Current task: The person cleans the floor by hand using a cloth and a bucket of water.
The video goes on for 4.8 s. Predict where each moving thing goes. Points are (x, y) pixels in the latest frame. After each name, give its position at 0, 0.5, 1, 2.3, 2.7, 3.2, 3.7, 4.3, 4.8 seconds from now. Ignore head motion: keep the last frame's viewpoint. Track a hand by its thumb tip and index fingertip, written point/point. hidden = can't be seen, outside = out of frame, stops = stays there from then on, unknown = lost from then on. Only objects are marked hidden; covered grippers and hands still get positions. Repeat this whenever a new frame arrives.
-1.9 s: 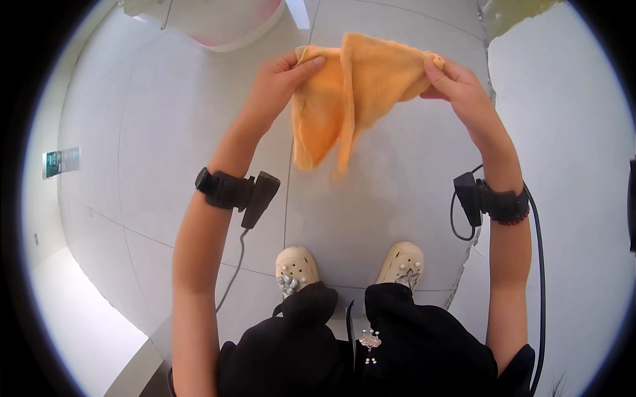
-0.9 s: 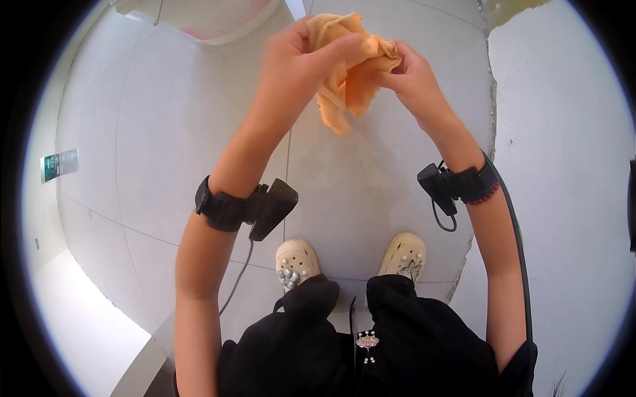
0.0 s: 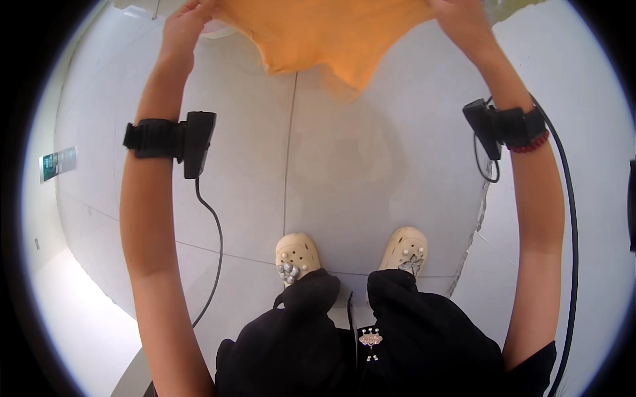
orange cloth: (323, 30) (351, 130) (352, 159) (346, 165) (341, 161) (346, 172) (339, 173) (363, 171) (365, 171)
left hand: outside (298, 181)/(297, 175) (290, 174)/(292, 160) (295, 205)/(290, 201) (288, 195)/(282, 194) (295, 205)/(286, 199) (302, 193)/(306, 175) (331, 188)/(334, 175) (335, 191)/(326, 189)
right hand: outside (410, 179)/(413, 179) (407, 134)/(406, 130) (407, 175)/(410, 167) (403, 159)/(402, 147) (409, 170)/(413, 163) (389, 176)/(391, 176) (391, 167)/(395, 159) (416, 164)/(417, 161)

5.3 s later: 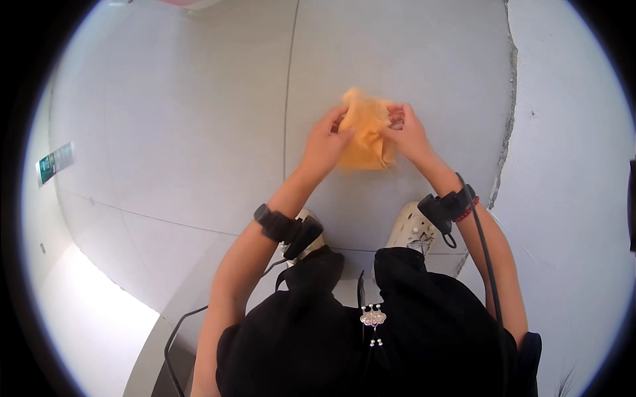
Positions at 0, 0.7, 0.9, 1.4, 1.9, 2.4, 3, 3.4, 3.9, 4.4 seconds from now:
orange cloth: (365, 131) (351, 125) (351, 125) (352, 126) (315, 75) (300, 60) (289, 14) outside outside outside
left hand: (353, 132)/(349, 115) (322, 161)/(315, 141) (331, 137)/(321, 131) (338, 132)/(334, 120) (284, 84)/(256, 60) (289, 88)/(270, 60) (286, 25)/(274, 6) outside outside outside
right hand: (384, 120)/(390, 113) (399, 127)/(402, 123) (381, 125)/(388, 118) (375, 127)/(371, 120) (381, 70)/(394, 52) (352, 86)/(351, 55) (294, 31)/(287, 6) outside outside outside

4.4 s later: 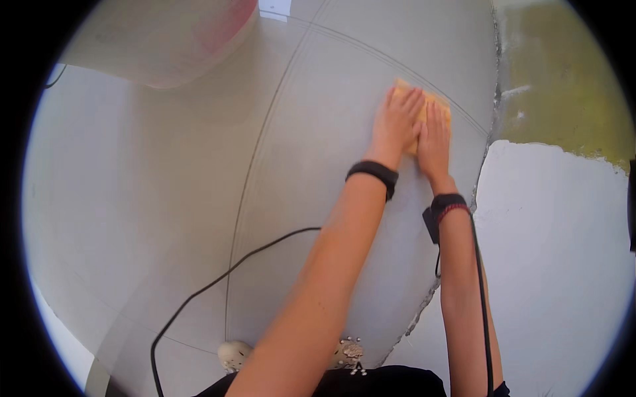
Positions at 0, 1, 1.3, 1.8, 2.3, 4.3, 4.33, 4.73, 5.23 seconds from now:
orange cloth: (420, 117) (345, 78) (344, 108) (425, 217) (428, 218) (295, 199) (299, 199) (377, 268) (381, 289)
left hand: (421, 121)/(422, 94) (344, 72)/(342, 46) (345, 107)/(346, 78) (420, 224)/(431, 200) (423, 225)/(434, 203) (286, 213)/(286, 183) (294, 213)/(291, 184) (368, 275)/(377, 253) (360, 306)/(377, 289)
right hand: (424, 125)/(430, 103) (347, 83)/(354, 58) (347, 118)/(356, 90) (420, 224)/(434, 204) (422, 228)/(439, 212) (291, 216)/(299, 189) (297, 216)/(303, 188) (378, 284)/(387, 260) (375, 299)/(383, 280)

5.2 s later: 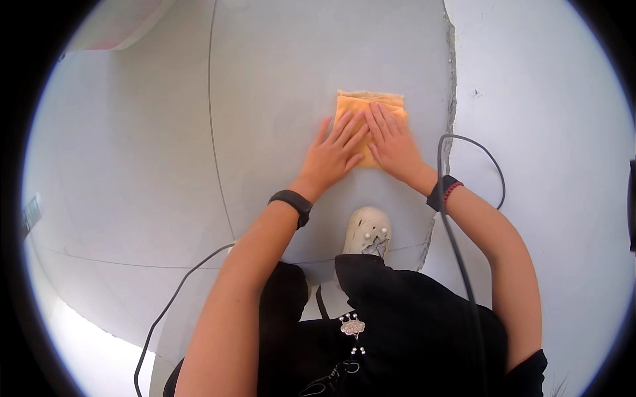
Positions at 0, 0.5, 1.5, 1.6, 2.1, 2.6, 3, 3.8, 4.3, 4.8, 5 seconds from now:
orange cloth: (371, 125) (366, 126) (367, 127) (366, 126) (365, 125) (369, 121) (378, 118) (392, 163) (368, 139) stops
left hand: (358, 154)/(365, 123) (359, 157)/(365, 122) (358, 155)/(364, 124) (355, 152)/(361, 126) (362, 154)/(346, 161) (365, 116)/(367, 141) (380, 106)/(384, 132) (394, 156)/(398, 178) (369, 133)/(376, 160) (375, 125)/(374, 155) (375, 123)/(377, 153)
right hand: (372, 142)/(367, 111) (371, 143)/(366, 111) (376, 138)/(369, 119) (379, 139)/(376, 128) (376, 151)/(387, 155) (372, 122)/(385, 140) (387, 115)/(398, 134) (400, 157)/(405, 175) (372, 132)/(381, 156) (380, 129)/(379, 154) (377, 124)/(375, 147)

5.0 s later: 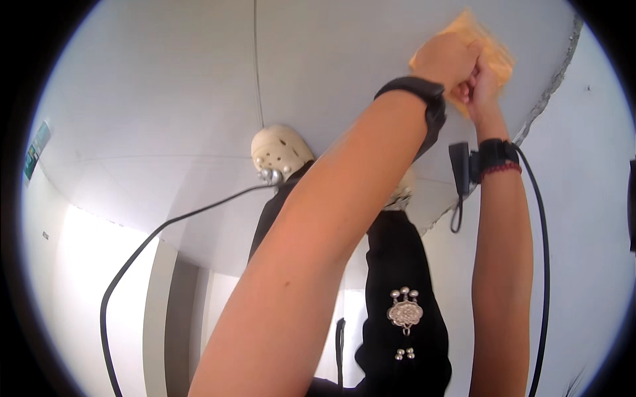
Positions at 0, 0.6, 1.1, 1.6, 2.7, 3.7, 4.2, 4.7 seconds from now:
orange cloth: (465, 60) (470, 52) (475, 52) (395, 56) (235, 163) (433, 189) (329, 147) (250, 148)
left hand: (478, 45)/(467, 79) (467, 39)/(463, 47) (477, 42)/(475, 62) (375, 52)/(376, 63) (229, 166)/(245, 181) (432, 183)/(418, 200) (310, 145)/(306, 169) (241, 158)/(253, 179)
right hand: (478, 47)/(468, 71) (475, 39)/(470, 57) (481, 30)/(480, 53) (379, 36)/(384, 66) (229, 173)/(243, 190) (436, 182)/(422, 200) (314, 154)/(309, 176) (242, 164)/(254, 184)

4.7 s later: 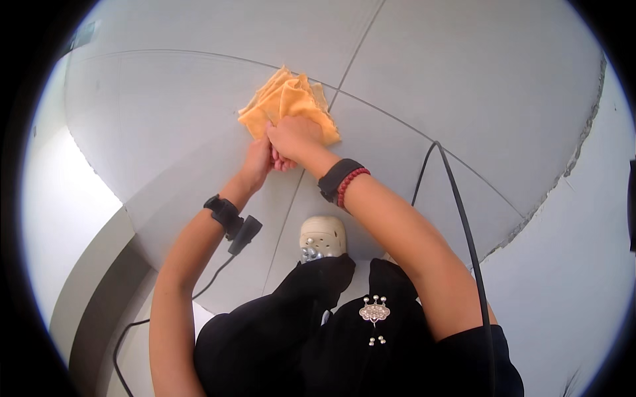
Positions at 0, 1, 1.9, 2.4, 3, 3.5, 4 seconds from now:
orange cloth: (288, 109) (426, 174) (438, 173) (435, 197) (447, 179) (435, 250) (403, 269)
left hand: (268, 123)/(276, 156) (416, 177)/(399, 209) (428, 169)/(414, 195) (440, 157)/(430, 176) (447, 166)/(429, 179) (426, 256)/(410, 266) (392, 272)/(377, 281)
right hand: (271, 125)/(279, 157) (417, 182)/(407, 207) (426, 179)/(418, 199) (438, 162)/(428, 183) (444, 174)/(432, 196) (431, 249)/(420, 264) (400, 261)/(387, 273)

